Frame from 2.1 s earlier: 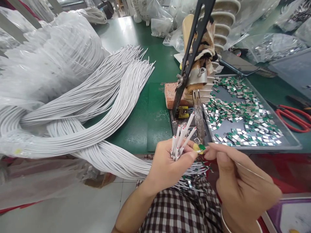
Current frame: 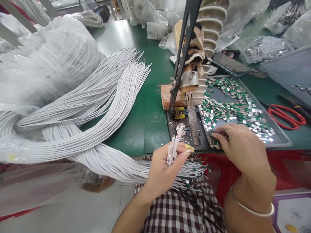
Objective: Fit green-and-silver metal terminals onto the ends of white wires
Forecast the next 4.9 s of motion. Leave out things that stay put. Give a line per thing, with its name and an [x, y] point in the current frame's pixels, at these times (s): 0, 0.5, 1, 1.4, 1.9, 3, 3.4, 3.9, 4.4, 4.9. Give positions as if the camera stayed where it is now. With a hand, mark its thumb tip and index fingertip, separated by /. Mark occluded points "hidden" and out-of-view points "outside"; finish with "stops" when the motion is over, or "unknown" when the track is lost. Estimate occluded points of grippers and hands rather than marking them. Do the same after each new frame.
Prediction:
bunch of white wires: [173, 150] [174, 146] [175, 147] [173, 145] [174, 147] [172, 145] [173, 145] [171, 140] [176, 147] [169, 161]
thin solder wire: [242, 131] [234, 155] [236, 164] [240, 169] [242, 164] [238, 167] [248, 165] [237, 170] [236, 162] [255, 189]
green-and-silver terminal: hidden [195, 146] [199, 149] [199, 145] [200, 148] [193, 143] [194, 144] [193, 140] [196, 147] hidden
left hand: [187, 150]/[189, 157] [188, 149]/[191, 157] [188, 149]/[193, 157] [189, 147]/[193, 155] [190, 150]/[192, 157] [191, 152]/[188, 159] [191, 153]/[188, 160] [192, 148]/[189, 156] [194, 155]/[191, 162] [190, 174]/[188, 151]
right hand: [213, 130]/[214, 136] [201, 143]/[197, 144] [206, 148]/[198, 141] [203, 153]/[202, 144] [209, 150]/[201, 153] [205, 152]/[204, 147] [218, 151]/[207, 142] [202, 149]/[205, 145] [208, 150]/[204, 140] [200, 166]/[201, 164]

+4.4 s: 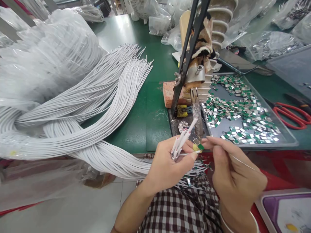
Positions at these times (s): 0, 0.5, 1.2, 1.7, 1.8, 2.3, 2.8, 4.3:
bunch of white wires: [179, 146] [171, 160] [176, 161] [173, 162] [176, 161] [168, 152] [179, 146] [185, 146]
thin solder wire: [242, 162] [262, 190] [234, 173] hidden hidden hidden [241, 161] [240, 164]
green-and-silver terminal: hidden hidden hidden hidden hidden [216, 127] [198, 147] [200, 148]
left hand: [197, 154]/[194, 160] [192, 173]/[190, 150] [198, 168]/[195, 178] [191, 169]/[198, 172] [194, 169]/[199, 171] [185, 155]/[188, 159] [188, 149]/[196, 158] [192, 153]/[192, 164]
right hand: [211, 149]/[208, 139] [203, 165]/[204, 163] [198, 167]/[197, 176] [228, 125]/[226, 130] [223, 125]/[221, 130] [221, 123]/[217, 128] [201, 148]/[198, 146] [205, 145]/[200, 153]

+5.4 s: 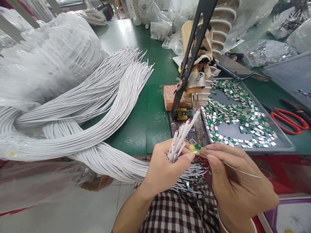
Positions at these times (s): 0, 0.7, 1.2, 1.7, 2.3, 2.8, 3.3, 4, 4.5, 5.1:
bunch of white wires: [178, 145] [188, 169] [181, 167] [182, 166] [172, 155] [177, 151] [178, 149] [177, 149] [168, 159] [162, 170]
thin solder wire: [236, 170] [237, 184] [246, 192] [243, 175] [254, 137] [237, 168] [244, 173] [248, 173] [226, 141] [239, 159]
green-and-silver terminal: hidden hidden hidden hidden [220, 132] [198, 150] [203, 152] [203, 153] [195, 161] [197, 174]
small blue metal rod tool: [189, 131] [189, 131] [189, 131] [189, 131] [189, 131] hidden hidden hidden [209, 139] [199, 151]
clump of silver solder scraps: [183, 132] [183, 132] [183, 132] [183, 132] [183, 132] [183, 132] [183, 132] [183, 132] [183, 132] [189, 143]
left hand: [192, 153]/[191, 164] [201, 172]/[200, 184] [197, 172]/[200, 181] [201, 172]/[197, 178] [188, 156]/[192, 162] [189, 152]/[195, 157] [189, 152]/[194, 159] [190, 153]/[194, 159] [184, 160]/[187, 170] [184, 171]/[188, 179]
right hand: [207, 156]/[206, 153] [195, 168]/[195, 169] [201, 172]/[202, 176] [206, 168]/[202, 180] [221, 129]/[219, 135] [199, 152]/[200, 151] [209, 156]/[207, 152] [213, 157]/[208, 156] [201, 132]/[196, 133] [198, 145]/[192, 161]

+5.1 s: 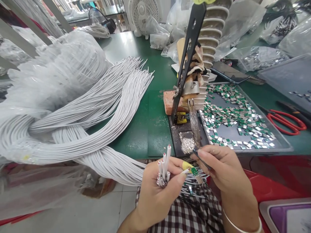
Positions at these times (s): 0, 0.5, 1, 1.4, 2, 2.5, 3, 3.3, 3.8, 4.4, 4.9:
bunch of white wires: [163, 171] [163, 168] [175, 150] [177, 148] [178, 152] [183, 150] [177, 144] [176, 148] [165, 154] [177, 172] [169, 167]
thin solder wire: [235, 159] [249, 179] [245, 174] [241, 169] [242, 167] [235, 168] [237, 168] [239, 170] [257, 174] [238, 188] hidden
green-and-silver terminal: [196, 174] [195, 173] [200, 155] [201, 150] [201, 153] [199, 151] [196, 145] [195, 147] [212, 161] hidden hidden
small blue metal rod tool: [196, 152] [207, 153] [189, 139] stops
clump of silver solder scraps: [188, 145] [206, 146] [193, 138] [184, 133] stops
left hand: [184, 172]/[187, 179] [184, 170]/[184, 176] [188, 155]/[189, 163] [189, 152]/[193, 158] [190, 155]/[193, 162] [192, 156]/[194, 166] [192, 150]/[190, 159] [193, 155]/[190, 163] [182, 157]/[189, 167] [191, 173]/[191, 184] [189, 171]/[195, 174]
right hand: [196, 147]/[192, 163] [207, 155]/[206, 159] [212, 140]/[201, 138] [205, 154]/[204, 150] [213, 154]/[205, 157] [206, 153]/[198, 153] [207, 151]/[205, 147] [210, 155]/[206, 151] [223, 163]/[215, 162] [198, 175]/[195, 176] unknown

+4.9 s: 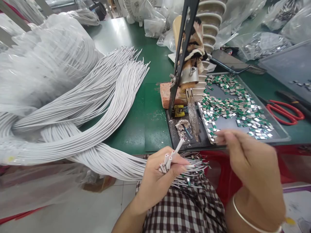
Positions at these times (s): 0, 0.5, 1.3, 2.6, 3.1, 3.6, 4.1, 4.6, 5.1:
bunch of white wires: [167, 162] [175, 163] [178, 147] [178, 142] [179, 138] [173, 135] [177, 142] [175, 136] [183, 150]
thin solder wire: hidden hidden [230, 158] [247, 164] [240, 156] [237, 159] [251, 164] [237, 162] [242, 162]
green-and-silver terminal: hidden hidden [196, 145] [200, 147] [195, 140] [192, 137] [195, 142] [195, 138] [200, 149]
left hand: [188, 164]/[193, 167] [193, 167]/[195, 167] [188, 148]/[195, 157] [189, 147]/[191, 156] [193, 147]/[188, 156] [193, 144]/[188, 153] [193, 149]/[190, 158] [194, 143]/[189, 153] [195, 153]/[197, 164]

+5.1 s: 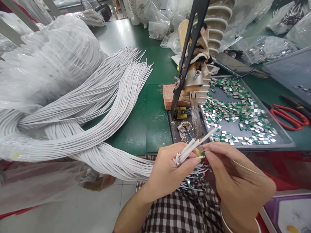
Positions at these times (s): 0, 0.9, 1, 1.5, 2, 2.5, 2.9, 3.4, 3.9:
bunch of white wires: [185, 152] [184, 168] [183, 166] [175, 157] [177, 151] [180, 147] [180, 147] [180, 144] [178, 144]
thin solder wire: [245, 168] [246, 184] [245, 183] [248, 165] [242, 134] [239, 160] [240, 168] [241, 165] [249, 169]
left hand: [197, 156]/[199, 167] [203, 170]/[200, 180] [200, 166]/[197, 182] [193, 157]/[197, 167] [188, 150]/[190, 158] [190, 147]/[191, 159] [190, 148]/[194, 158] [190, 145]/[196, 157] [190, 147]/[193, 157]
right hand: [207, 153]/[207, 150] [202, 167]/[202, 170] [202, 167]/[201, 168] [216, 151]/[208, 161] [216, 130]/[211, 133] [204, 146]/[205, 145] [202, 149]/[202, 150] [208, 148]/[210, 145] [215, 151]/[207, 152]

